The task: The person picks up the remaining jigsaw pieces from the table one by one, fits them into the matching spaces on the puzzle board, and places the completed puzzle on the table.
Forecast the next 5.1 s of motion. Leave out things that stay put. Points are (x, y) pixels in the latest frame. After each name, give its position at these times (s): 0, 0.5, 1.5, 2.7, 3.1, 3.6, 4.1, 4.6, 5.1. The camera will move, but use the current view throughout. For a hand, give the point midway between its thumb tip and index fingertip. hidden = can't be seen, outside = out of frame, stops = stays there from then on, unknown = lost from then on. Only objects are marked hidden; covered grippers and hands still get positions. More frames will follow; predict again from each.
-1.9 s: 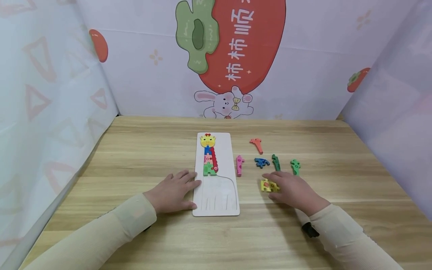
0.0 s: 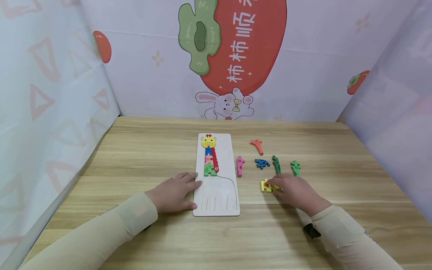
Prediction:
yellow jigsaw piece: (269, 186) (268, 185) (263, 180) (254, 178) (250, 177) (246, 176) (243, 176) (239, 175) (234, 175)
right hand: (271, 191) (270, 189) (265, 185) (256, 184) (252, 183) (248, 182) (245, 182) (241, 182) (236, 182)

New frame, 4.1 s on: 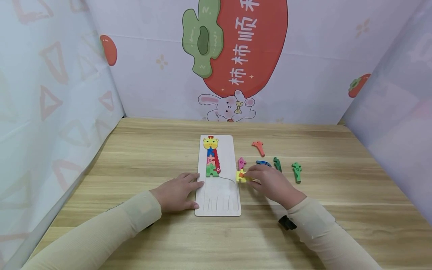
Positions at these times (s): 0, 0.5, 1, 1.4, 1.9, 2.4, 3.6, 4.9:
yellow jigsaw piece: (244, 176) (240, 175) (236, 175) (233, 175) (230, 176) (227, 176) (220, 178) (214, 179)
right hand: (246, 182) (242, 183) (237, 183) (235, 182) (232, 183) (229, 183) (222, 184) (216, 185)

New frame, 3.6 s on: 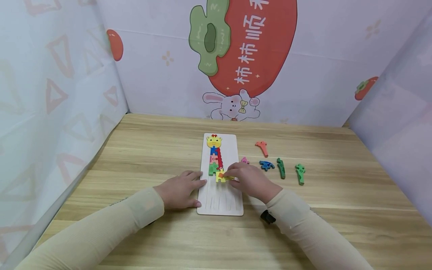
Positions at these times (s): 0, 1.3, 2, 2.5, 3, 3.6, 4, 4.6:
yellow jigsaw piece: (223, 177) (218, 178) stops
right hand: (225, 184) (219, 184) stops

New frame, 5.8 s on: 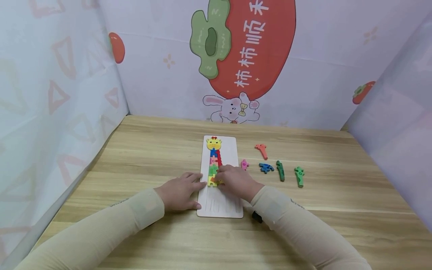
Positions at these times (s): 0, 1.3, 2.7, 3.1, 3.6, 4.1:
right hand: (215, 188) (212, 185) (217, 179) (221, 177) (226, 175) (232, 174)

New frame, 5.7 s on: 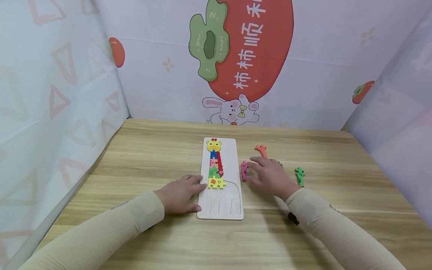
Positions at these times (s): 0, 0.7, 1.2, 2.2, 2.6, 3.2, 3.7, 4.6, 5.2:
right hand: (247, 173) (251, 170) (255, 169) (260, 171) stops

